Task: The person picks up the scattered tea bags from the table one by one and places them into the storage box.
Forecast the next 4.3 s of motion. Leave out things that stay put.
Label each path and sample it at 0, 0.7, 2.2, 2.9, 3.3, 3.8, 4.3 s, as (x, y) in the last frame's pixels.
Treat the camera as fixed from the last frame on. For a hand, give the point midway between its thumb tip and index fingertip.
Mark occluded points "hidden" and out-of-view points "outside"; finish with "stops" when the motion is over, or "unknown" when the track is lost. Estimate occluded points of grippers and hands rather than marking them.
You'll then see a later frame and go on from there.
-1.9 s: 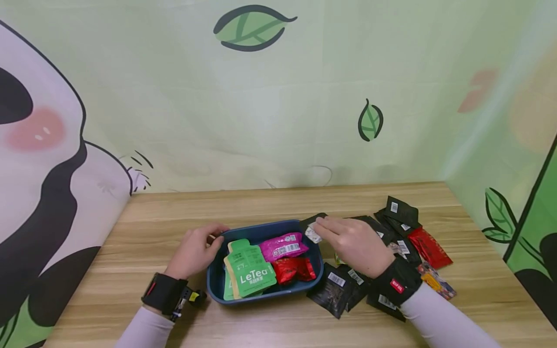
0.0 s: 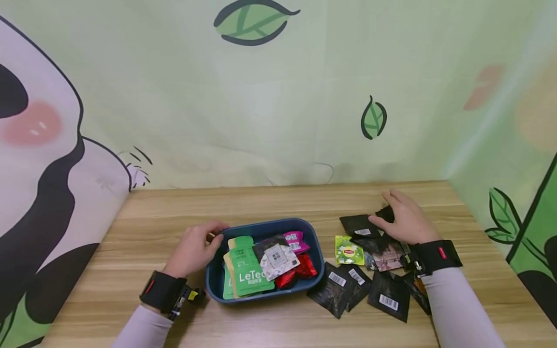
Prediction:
black tea bag with barcode: (386, 214) (395, 213) (309, 249) (294, 265) stops
right hand: (367, 202) (382, 212) (295, 241) (281, 259) (285, 259) (326, 217) (373, 201)

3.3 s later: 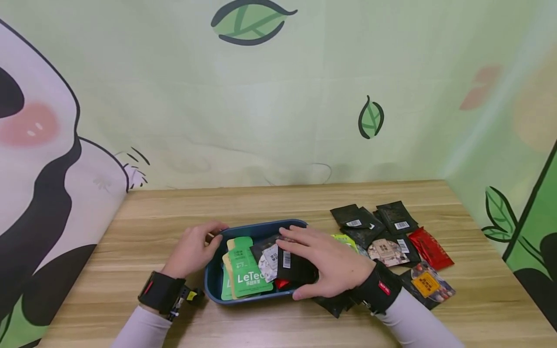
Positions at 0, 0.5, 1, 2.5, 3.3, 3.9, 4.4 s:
black tea bag with barcode: (346, 217) (346, 217) (346, 217) (358, 198) (290, 266) (287, 270) (288, 277)
right hand: (283, 259) (324, 217) (371, 201) (354, 194) (281, 259) (277, 262) (290, 246)

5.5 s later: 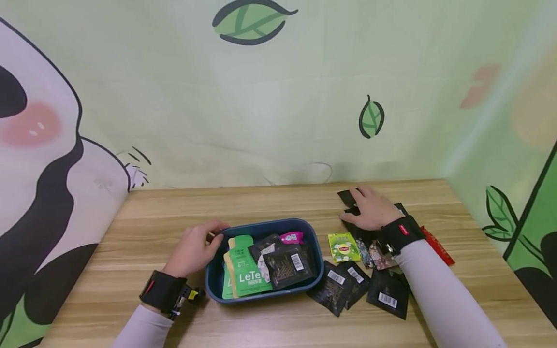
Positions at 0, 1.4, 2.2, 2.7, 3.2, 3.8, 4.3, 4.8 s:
black tea bag with barcode: (350, 198) (305, 211) (285, 259) stops
black tea bag with barcode: (351, 223) (351, 223) (351, 223) (351, 223) (351, 223) (357, 225) (342, 226) (290, 237)
right hand: (338, 199) (300, 206) (280, 258) (311, 229) (338, 217) (344, 221) (330, 221) (289, 229)

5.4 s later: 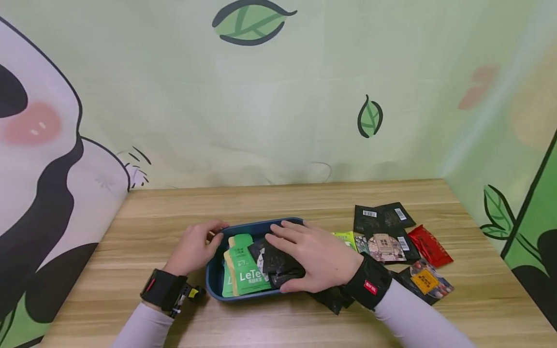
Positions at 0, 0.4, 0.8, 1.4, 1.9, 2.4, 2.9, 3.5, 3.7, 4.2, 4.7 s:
tea bag with pink patterned label: (385, 246) (385, 246) (382, 247) (381, 247) (369, 241) (316, 247) (294, 245) (283, 243) stops
right hand: (272, 253) (303, 239) (342, 233) (362, 240) (349, 234) (303, 241) (283, 240) (285, 237) (301, 236) (338, 255) (365, 282)

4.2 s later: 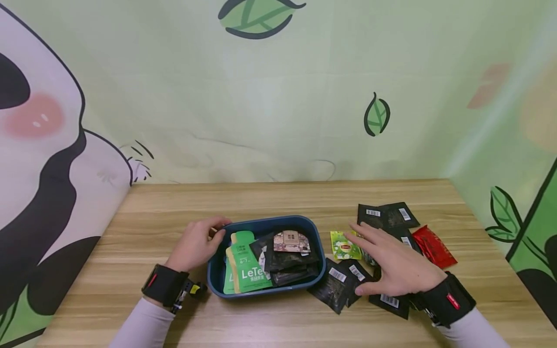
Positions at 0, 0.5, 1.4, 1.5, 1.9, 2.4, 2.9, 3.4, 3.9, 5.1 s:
black tea bag with barcode: (389, 301) (389, 301) (393, 300) (393, 302) (379, 301) (332, 261) (296, 239) (292, 240) (283, 239) (283, 239)
right hand: (341, 254) (367, 282) (371, 293) (369, 295) (357, 292) (316, 256) (285, 235) (281, 236) (292, 239) (325, 292)

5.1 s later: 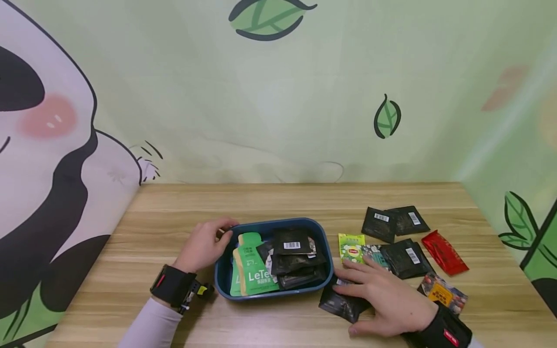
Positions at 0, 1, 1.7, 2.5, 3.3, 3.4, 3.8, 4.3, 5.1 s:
black tea bag with barcode: (343, 300) (341, 296) (345, 287) (315, 241) (296, 243) stops
black tea bag with barcode: (365, 289) (365, 289) (365, 289) (365, 289) (365, 289) (365, 289) (365, 289) (365, 289) (355, 297)
right hand: (332, 296) (329, 284) (336, 273) (309, 233) (294, 238) (299, 241) (329, 257) (351, 285) (344, 292)

